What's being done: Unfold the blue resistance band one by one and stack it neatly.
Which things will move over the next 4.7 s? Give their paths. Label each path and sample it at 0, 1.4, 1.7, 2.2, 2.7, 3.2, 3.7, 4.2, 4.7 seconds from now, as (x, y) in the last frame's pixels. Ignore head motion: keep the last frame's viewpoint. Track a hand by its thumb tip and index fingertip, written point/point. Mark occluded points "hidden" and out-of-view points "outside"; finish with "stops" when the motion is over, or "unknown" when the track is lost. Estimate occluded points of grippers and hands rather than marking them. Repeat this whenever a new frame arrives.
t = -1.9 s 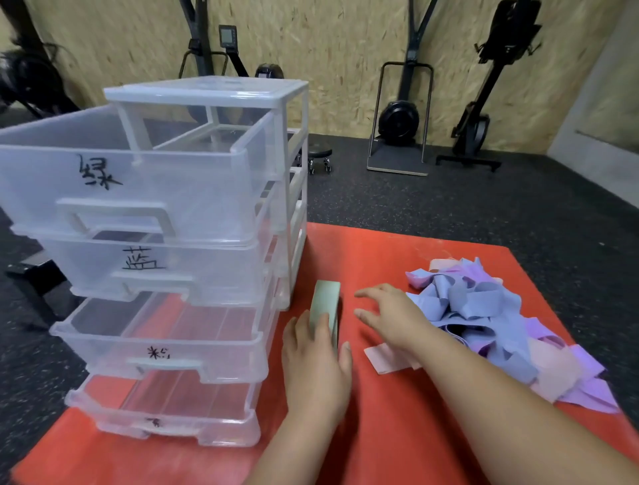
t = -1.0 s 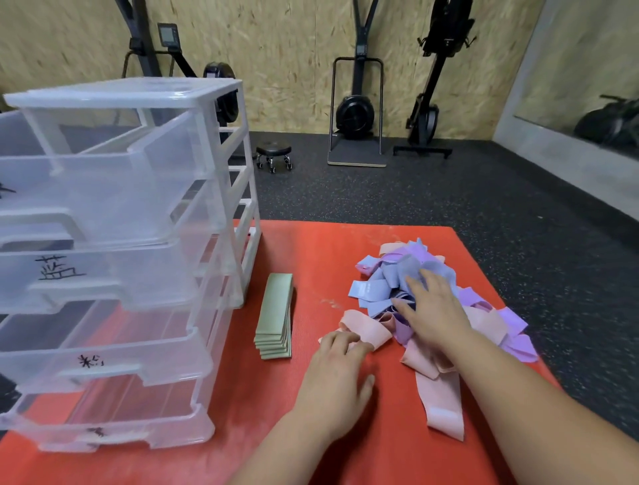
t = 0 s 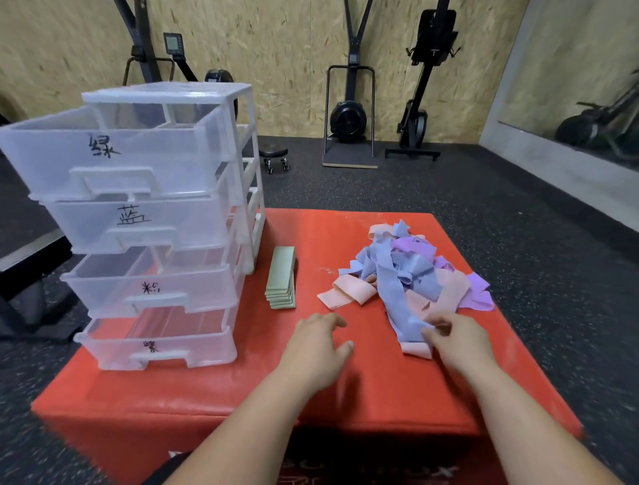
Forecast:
blue resistance band: (396, 298) (381, 321) (378, 333) (363, 323) (362, 339) (363, 375) (365, 380) (371, 380) (371, 380)
left hand: (352, 339)/(346, 320) (356, 296)/(355, 295) (355, 298)/(352, 292) (328, 294)/(326, 275) (288, 323)/(286, 308) (281, 363)/(287, 345) (291, 369)/(294, 345) (334, 329)/(332, 315) (347, 319)/(348, 309)
right hand: (424, 337)/(423, 328) (385, 288)/(376, 281) (363, 311)/(364, 302) (371, 335)/(367, 313) (426, 352)/(419, 329) (447, 381)/(431, 358) (447, 389)/(437, 366) (426, 308)/(424, 296) (431, 293)/(426, 290)

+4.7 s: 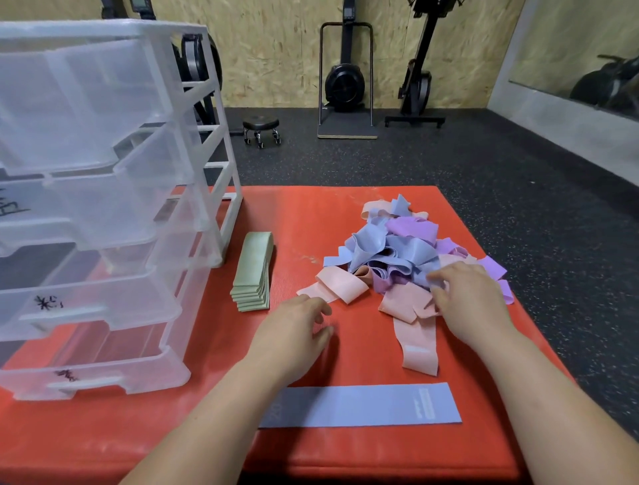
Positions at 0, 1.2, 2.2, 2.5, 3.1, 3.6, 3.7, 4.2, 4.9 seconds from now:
blue resistance band: (424, 268) (397, 293) (395, 312) (398, 300) (379, 352) (350, 400) (351, 401) (351, 401) (363, 404)
left hand: (330, 325)/(331, 311) (368, 329)/(361, 320) (367, 340)/(364, 327) (338, 332)/(334, 321) (270, 355)/(272, 341) (246, 392)/(259, 375) (244, 392)/(260, 371) (251, 428)/(266, 379) (309, 344)/(310, 324)
right hand: (436, 287)/(430, 283) (392, 312)/(397, 291) (412, 299)/(421, 276) (457, 273)/(477, 252) (473, 341)/(485, 318) (437, 403)/(438, 378) (439, 401)/(439, 377) (454, 430)/(434, 386) (405, 320)/(402, 287)

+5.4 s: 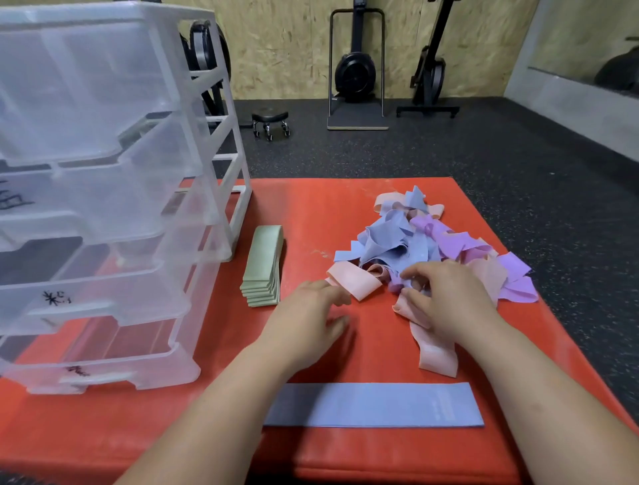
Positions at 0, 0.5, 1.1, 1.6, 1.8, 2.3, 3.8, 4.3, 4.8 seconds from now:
blue resistance band: (417, 260) (451, 288) (438, 274) (464, 250) (446, 291) (417, 311) (373, 369) (363, 400) (363, 403)
left hand: (344, 315)/(349, 299) (365, 311)/(367, 296) (378, 323)/(382, 309) (377, 312)/(382, 299) (385, 304)/(389, 284) (390, 289)/(392, 286) (269, 355)/(257, 366) (270, 387)/(262, 368) (267, 427)/(275, 375)
right hand: (405, 288)/(400, 279) (483, 338)/(478, 319) (446, 293)/(438, 262) (504, 223)/(503, 210) (452, 276)/(452, 254) (412, 312)/(413, 299) (475, 368)/(485, 370) (460, 396)/(473, 391) (474, 443)/(458, 397)

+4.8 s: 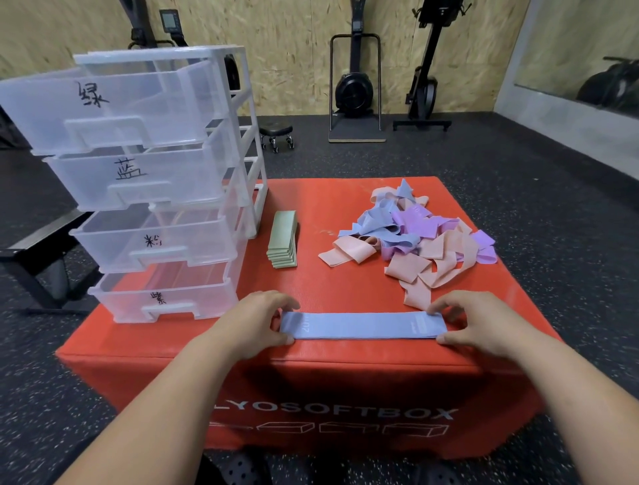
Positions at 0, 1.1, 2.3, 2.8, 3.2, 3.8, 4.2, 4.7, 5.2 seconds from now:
blue resistance band: (374, 220) (374, 220) (394, 239) (398, 235) (387, 248) (394, 239) (403, 243) (390, 282) (383, 271)
left hand: (293, 339)/(298, 305) (343, 272)/(341, 262) (363, 274)/(362, 262) (359, 248)/(358, 238) (376, 245)/(371, 246) (368, 272)/(357, 263) (339, 257)/(331, 260) (339, 286)/(329, 286) (308, 265)/(303, 280)
right hand: (441, 346)/(430, 316) (360, 245)/(364, 229) (410, 259)/(400, 245) (416, 208)/(414, 203) (394, 232)/(393, 223) (417, 207)/(417, 205) (455, 219)/(454, 221) (437, 260)/(440, 262) (452, 263)/(460, 274)

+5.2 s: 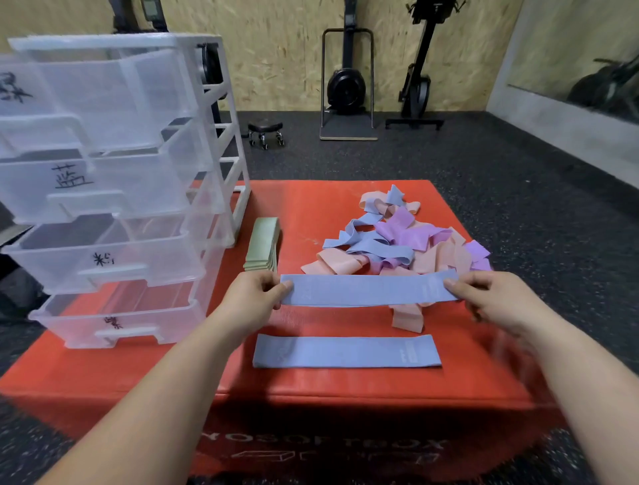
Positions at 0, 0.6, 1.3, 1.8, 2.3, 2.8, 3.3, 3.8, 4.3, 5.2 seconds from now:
blue resistance band: (369, 290) (347, 346) (348, 348) (354, 354) stops
blue resistance band: (382, 249) (382, 249) (382, 249) (382, 249) (382, 249) (373, 239) (407, 229) (422, 264) (420, 263) (399, 234)
left hand: (287, 283)/(281, 300) (260, 334)/(264, 321) (273, 367)/(281, 322) (303, 335)/(298, 312) (330, 300)/(328, 287) (334, 286)/(334, 280) (336, 285)/(336, 276) (346, 283)/(346, 274) (348, 285)/(349, 279) (354, 253)/(354, 231)
right hand: (445, 283)/(453, 296) (425, 346)/(423, 329) (430, 375)/(416, 333) (420, 325)/(422, 309) (389, 262)/(387, 254) (383, 250)/(378, 250) (422, 220)/(417, 200) (427, 269)/(435, 267) (429, 266)/(427, 257) (403, 222)/(407, 200)

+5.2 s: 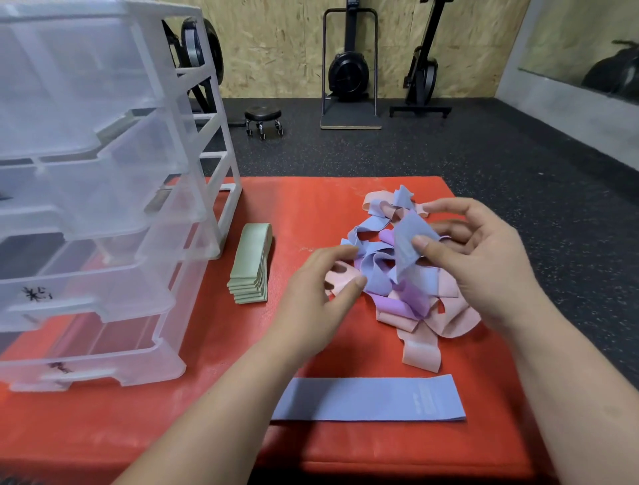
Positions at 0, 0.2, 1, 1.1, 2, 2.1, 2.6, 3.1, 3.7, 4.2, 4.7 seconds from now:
blue resistance band: (413, 255) (381, 261) (362, 285) (361, 288) (348, 383) (348, 395) (348, 393) (347, 396) stops
blue resistance band: (374, 267) (374, 267) (374, 267) (374, 267) (374, 267) (374, 267) (374, 267) (374, 267) (374, 267) (385, 261) (420, 242)
left hand: (357, 279)/(358, 251) (369, 271)/(371, 249) (293, 305)/(292, 295) (282, 303)/(284, 289) (236, 374)/(248, 358) (238, 380)/(250, 363) (262, 421)/(266, 362) (259, 422)/(269, 363) (314, 344)/(314, 309) (329, 323)/(328, 295) (332, 317)/(332, 296)
right hand: (420, 244)/(426, 215) (389, 259)/(386, 233) (440, 268)/(443, 249) (439, 277)/(442, 258) (465, 382)/(450, 351) (462, 390)/(446, 358) (451, 433)/(434, 382) (449, 435)/(432, 379) (377, 315)/(376, 292) (375, 277)/(379, 272) (459, 240)/(464, 211)

